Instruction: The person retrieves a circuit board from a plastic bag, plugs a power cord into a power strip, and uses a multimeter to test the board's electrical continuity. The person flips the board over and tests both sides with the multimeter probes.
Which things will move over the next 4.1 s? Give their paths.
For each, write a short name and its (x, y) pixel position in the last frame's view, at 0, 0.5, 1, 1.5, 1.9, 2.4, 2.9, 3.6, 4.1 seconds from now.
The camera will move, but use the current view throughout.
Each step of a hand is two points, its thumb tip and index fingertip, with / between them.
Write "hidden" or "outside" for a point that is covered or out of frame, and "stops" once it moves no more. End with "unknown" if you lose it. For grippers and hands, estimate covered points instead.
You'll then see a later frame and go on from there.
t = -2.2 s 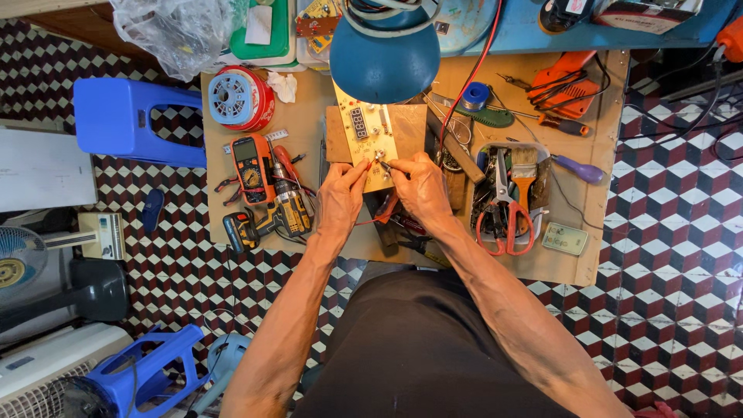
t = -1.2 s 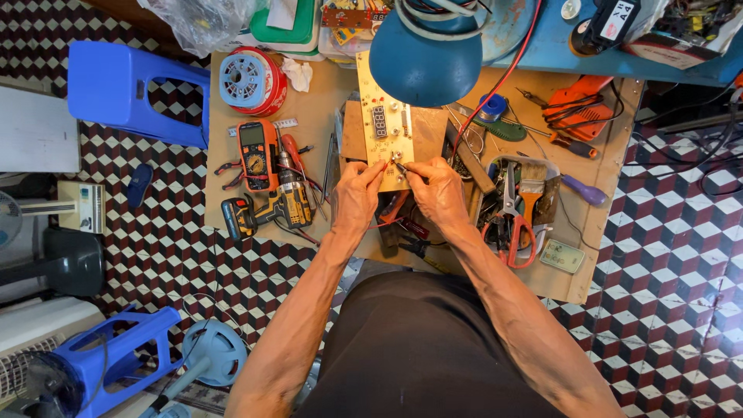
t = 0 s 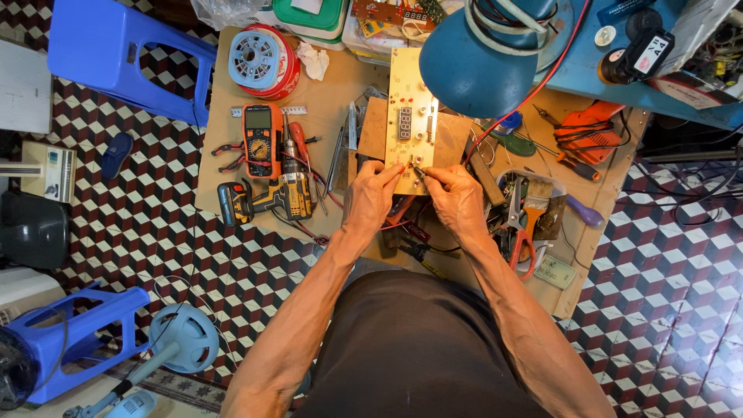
green and cream circuit board: (412, 121) (412, 121) (412, 121) (410, 122) (395, 141) (397, 136) (399, 130) stops
red multimeter probe: (399, 171) (400, 171) (401, 171) (375, 174) (333, 191) (341, 170) (351, 164) (342, 160) (392, 164)
black multimeter probe: (420, 174) (421, 176) (421, 175) (426, 171) (456, 184) (482, 189) (473, 187) (455, 169) (483, 179)
left hand: (396, 176)/(400, 164) (396, 176)/(399, 163) (394, 176)/(398, 166) (394, 176)/(387, 174) (351, 183)/(349, 174) (345, 170)/(344, 156) (359, 165)/(358, 145) (353, 159)/(345, 142) (390, 167)/(390, 159)
right hand: (428, 178)/(424, 171) (429, 180)/(426, 172) (429, 180)/(426, 171) (432, 179)/(431, 169) (454, 193)/(458, 168) (486, 202)/(481, 175) (462, 175)/(470, 154) (442, 162)/(446, 144) (463, 154)/(468, 145)

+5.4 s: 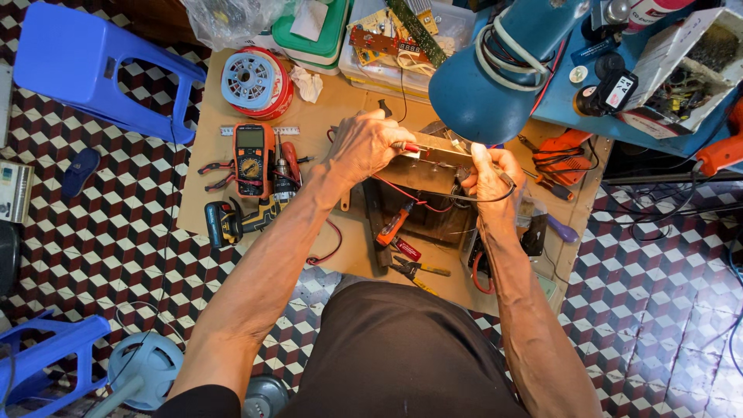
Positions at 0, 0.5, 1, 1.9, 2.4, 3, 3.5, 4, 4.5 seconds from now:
green and cream circuit board: (418, 144) (420, 138) (420, 143) (402, 150) (399, 161) (400, 160) (400, 151) stops
red multimeter probe: (406, 146) (407, 137) (412, 148) (405, 177) (399, 190) (397, 182) stops
black multimeter probe: (467, 186) (468, 177) (467, 180) (489, 194) (479, 205) (452, 201) stops
left hand: (402, 147)/(411, 141) (406, 140)/(412, 135) (408, 148)/(417, 143) (401, 180)/(420, 163) (393, 193)/(408, 174) (397, 188)/(402, 169) (405, 187)/(405, 177) stops
right hand: (478, 148)/(475, 157) (478, 143)/(476, 151) (477, 147)/(476, 155) (466, 176)/(473, 166) (464, 184)/(466, 166) (434, 189)/(437, 174) (431, 192)/(433, 186) stops

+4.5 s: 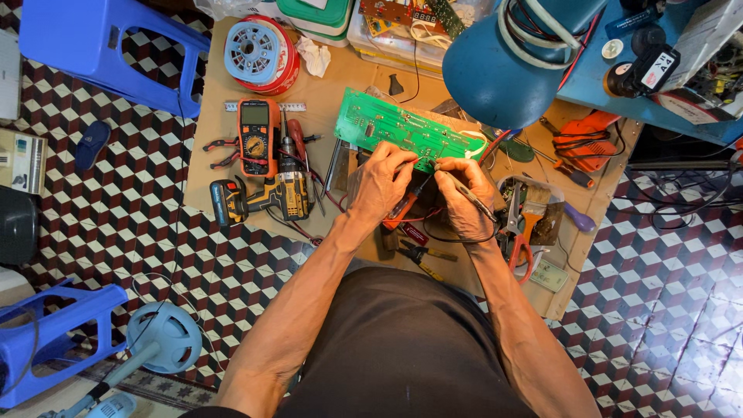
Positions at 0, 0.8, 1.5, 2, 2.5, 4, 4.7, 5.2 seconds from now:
black multimeter probe: (466, 192) (468, 189) (472, 186) (470, 185) (489, 209) (491, 146) (493, 153) (542, 187)
left hand: (411, 165)/(414, 157) (412, 163)/(416, 156) (412, 165)/(415, 156) (398, 166)/(416, 151) (395, 160)/(416, 147) (406, 150)/(421, 143) (401, 153)/(425, 134) (404, 151)/(426, 131)
right hand: (439, 175)/(442, 168) (440, 172)/(442, 166) (441, 168)/(443, 164) (441, 166)/(444, 163) (486, 184)/(480, 187) (476, 145)/(480, 140) (481, 149)/(482, 142) (543, 182)/(526, 174)

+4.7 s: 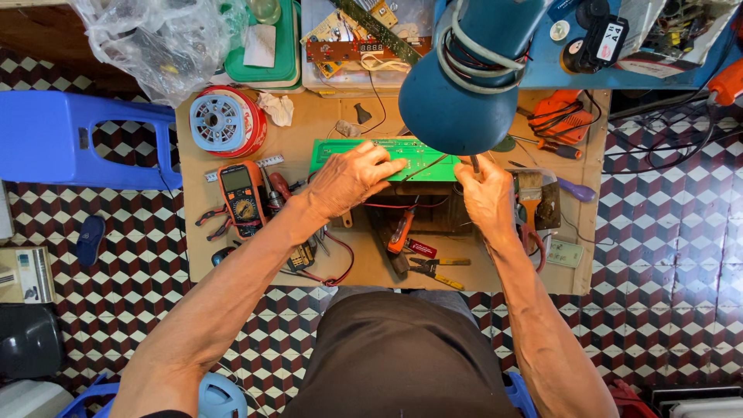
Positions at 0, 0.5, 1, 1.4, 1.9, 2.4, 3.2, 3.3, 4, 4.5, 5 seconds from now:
black multimeter probe: (475, 163) (532, 193) (487, 162) (478, 164) (476, 166) (475, 161) (467, 161) (467, 162) (466, 163) (460, 161) (456, 161)
right hand: (462, 163)/(461, 154) (532, 189)/(513, 181) (456, 160)/(456, 153) (460, 167)/(454, 164) (456, 167)/(450, 167) (456, 163)/(450, 164) (454, 162)/(449, 162) (454, 162)/(448, 163) (454, 162)/(447, 162) (452, 160)/(447, 158) (453, 159)/(447, 155)

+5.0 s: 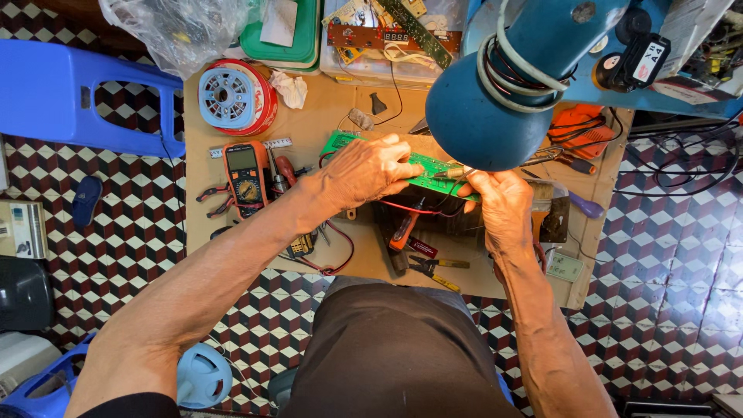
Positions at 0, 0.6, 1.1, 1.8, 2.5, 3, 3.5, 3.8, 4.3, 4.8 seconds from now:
black multimeter probe: (474, 171) (468, 172) (469, 173) (462, 168) (459, 164) (458, 157) (457, 167) stops
left hand: (403, 187)/(416, 173) (404, 186)/(412, 175) (405, 185)/(414, 175) (407, 184)/(412, 173) (407, 178)/(403, 171) (411, 169)/(415, 159) (406, 188)/(409, 177) stops
right hand: (470, 169)/(464, 163) (471, 170)/(464, 165) (470, 171)/(463, 166) (468, 165)/(462, 164) (469, 157)/(469, 152) (471, 147)/(475, 144) (465, 161)/(459, 163) (464, 164)/(457, 166) stops

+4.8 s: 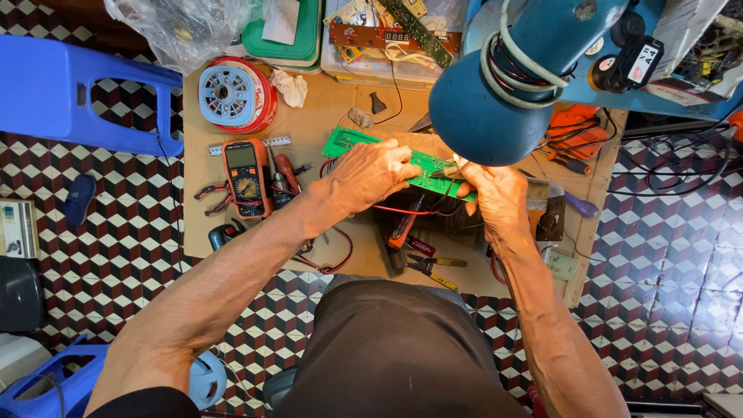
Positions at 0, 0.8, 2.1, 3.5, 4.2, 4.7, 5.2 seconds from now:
red multimeter probe: hidden hidden (408, 196) (519, 243) (533, 293) (466, 189) (462, 194)
black multimeter probe: (457, 170) (456, 171) (452, 263) (380, 236) (362, 235) (371, 224) (377, 206)
left hand: (407, 187)/(411, 176) (405, 189)/(411, 178) (412, 206)/(412, 189) (384, 221)/(386, 192) (392, 216)/(383, 205) (399, 213)/(404, 195) (404, 198)/(407, 179)
right hand: (461, 159)/(456, 166) (462, 163)/(459, 166) (452, 266)/(452, 246) (502, 266)/(515, 237) (526, 271)/(537, 275) (452, 212)/(459, 189) (460, 197)/(462, 177)

